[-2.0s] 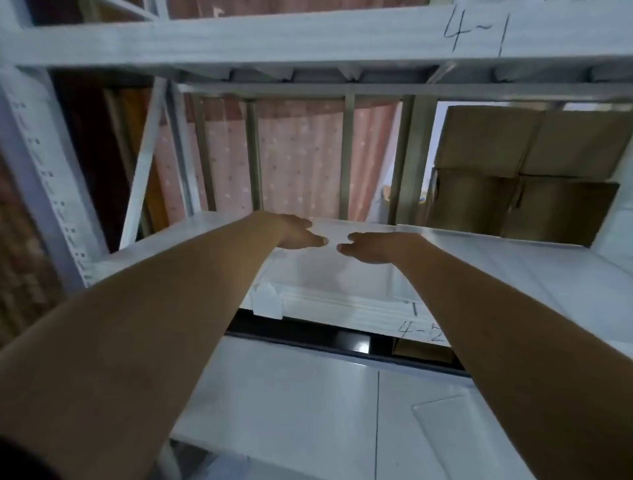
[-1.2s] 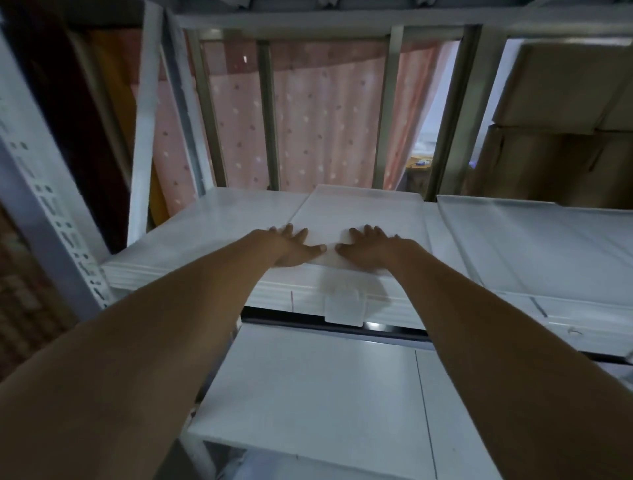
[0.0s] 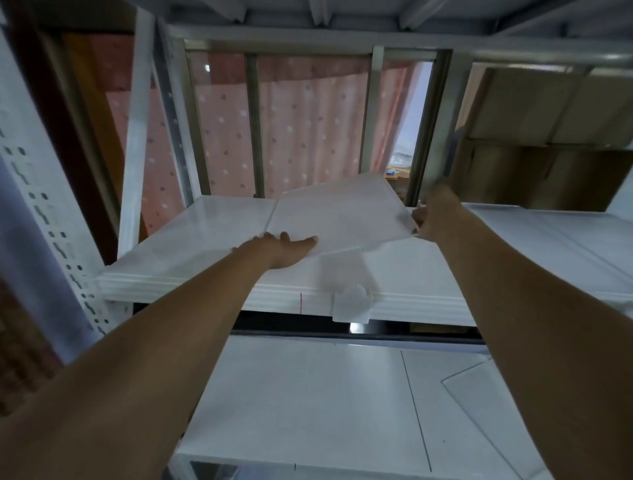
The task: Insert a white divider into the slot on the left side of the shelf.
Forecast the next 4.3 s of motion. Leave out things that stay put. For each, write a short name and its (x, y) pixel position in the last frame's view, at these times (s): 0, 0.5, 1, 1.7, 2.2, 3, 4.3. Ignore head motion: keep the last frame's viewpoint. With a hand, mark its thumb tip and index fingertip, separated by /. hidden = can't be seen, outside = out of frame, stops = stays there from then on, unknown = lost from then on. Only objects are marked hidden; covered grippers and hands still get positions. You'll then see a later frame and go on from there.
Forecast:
translucent white divider panel: (341, 216) (360, 176) (360, 159) (362, 166) (364, 161) (365, 164) (363, 176)
left hand: (321, 239)/(281, 234) (395, 205)/(356, 189) (361, 225)/(363, 176) (363, 236)/(370, 173) (364, 239)/(374, 175) (365, 236)/(370, 177) (358, 249)/(361, 188)
right hand: (425, 197)/(414, 199) (433, 122)/(391, 130) (366, 168)/(372, 132) (372, 188)/(364, 133) (364, 182)/(363, 128) (365, 180)/(369, 121) (361, 194)/(367, 131)

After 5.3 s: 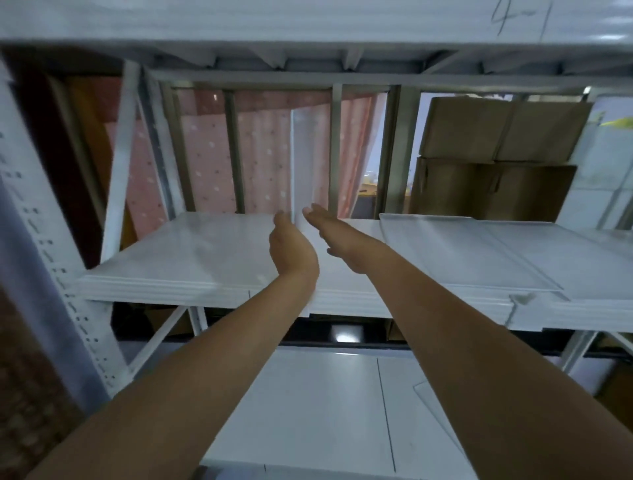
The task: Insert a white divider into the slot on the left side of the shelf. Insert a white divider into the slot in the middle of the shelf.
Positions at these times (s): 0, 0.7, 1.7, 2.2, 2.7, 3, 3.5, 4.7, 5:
translucent white divider panel: (455, 250) (455, 250) (455, 250) (468, 247) (483, 249) (471, 238) (501, 190) (562, 191) (562, 188)
right hand: (302, 206)/(315, 203) (329, 192)/(317, 173) unknown

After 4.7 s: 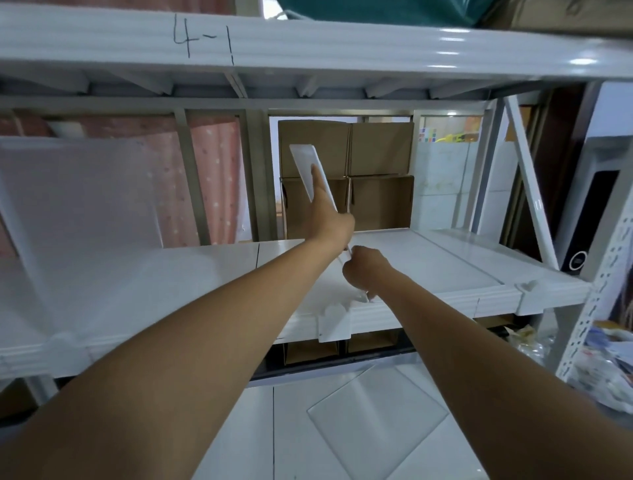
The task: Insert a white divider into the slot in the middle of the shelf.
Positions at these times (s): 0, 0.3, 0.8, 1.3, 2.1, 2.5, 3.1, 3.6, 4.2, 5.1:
left hand: (341, 221)/(310, 170) (332, 211)/(298, 163) (338, 206)/(312, 142) (335, 205)/(309, 139) (337, 198)/(317, 135) (328, 202)/(309, 141) (323, 207)/(305, 147) (326, 207)/(306, 150) (338, 219)/(318, 157) (340, 226)/(324, 166)
right hand: (352, 264)/(352, 262) (328, 244)/(340, 245) (324, 248)/(323, 252) (327, 244)/(321, 251) (329, 238)/(323, 244) (323, 241)/(321, 250) (324, 240)/(317, 244) (328, 242)/(321, 246) (333, 254)/(326, 254) (336, 256)/(330, 257)

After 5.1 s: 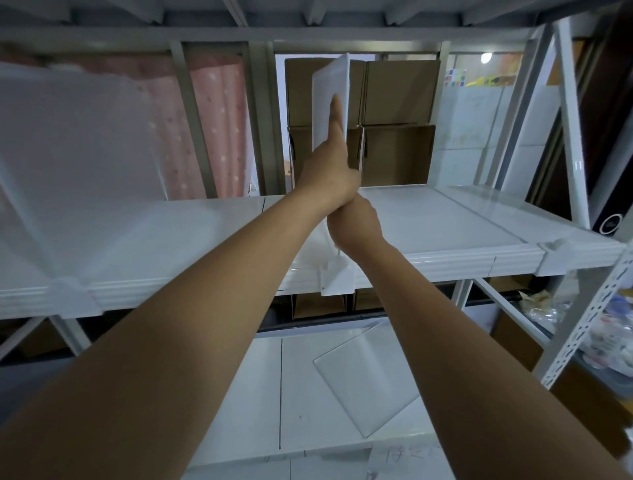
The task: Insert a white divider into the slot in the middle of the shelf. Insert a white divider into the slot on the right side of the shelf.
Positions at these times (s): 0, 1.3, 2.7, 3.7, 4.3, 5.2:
translucent white divider panel: (331, 153) (327, 147) (381, 126) stops
translucent white divider panel: (435, 218) (435, 218) (461, 208) (540, 154) (577, 152) (578, 136)
left hand: (345, 170)/(329, 100) (346, 176)/(332, 99) (428, 232)/(383, 246) (566, 104)/(525, 105) (581, 143)/(544, 108) (576, 125)/(550, 91)
right hand: (341, 207)/(336, 209) (334, 220)/(329, 220) (453, 251)/(448, 240) (544, 190)/(524, 185) (584, 179)/(562, 176) (578, 178)/(561, 168)

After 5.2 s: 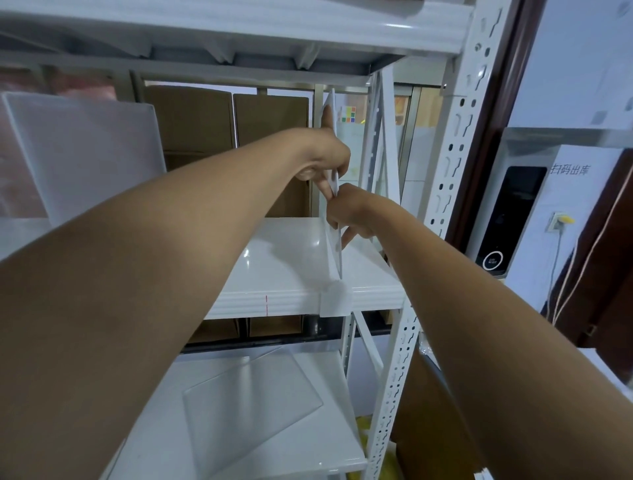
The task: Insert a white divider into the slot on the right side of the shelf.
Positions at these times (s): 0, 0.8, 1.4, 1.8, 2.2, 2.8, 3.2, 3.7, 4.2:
left hand: (336, 172)/(328, 137) (345, 173)/(337, 138) (347, 172)/(336, 146) (348, 175)/(342, 156) (347, 173)/(337, 156) (349, 176)/(343, 158) (348, 175)/(337, 151) (346, 177)/(336, 141) (346, 193)/(343, 154)
right hand: (338, 223)/(330, 212) (340, 226)/(331, 215) (341, 228)/(330, 216) (340, 229)/(331, 214) (340, 228)/(330, 216) (340, 228)/(332, 215) (339, 228)/(331, 217) (337, 228)/(329, 216) (340, 234)/(329, 230)

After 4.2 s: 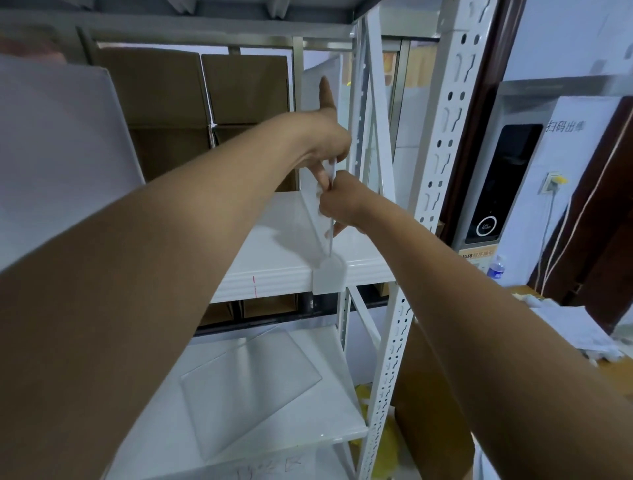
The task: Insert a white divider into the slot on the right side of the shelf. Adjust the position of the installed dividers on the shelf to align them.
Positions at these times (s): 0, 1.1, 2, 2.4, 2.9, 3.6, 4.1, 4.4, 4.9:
translucent white divider panel: (321, 156) (319, 160) (327, 159) (321, 159) (318, 156) (316, 153) (316, 154) (309, 160) (243, 150)
white plastic divider slot clip: (329, 274) (329, 274) (329, 274) (329, 274) (329, 274) (327, 274) (327, 275) (328, 273) (258, 282)
left hand: (333, 158)/(328, 114) (332, 161)/(314, 109) unknown
right hand: (329, 204)/(317, 201) (325, 206)/(318, 205) (316, 195)/(339, 164) (330, 216)/(318, 224) (342, 295)/(335, 250) (342, 290)/(341, 257) (343, 289)/(341, 256) (339, 293)/(340, 258) (274, 298)/(271, 247)

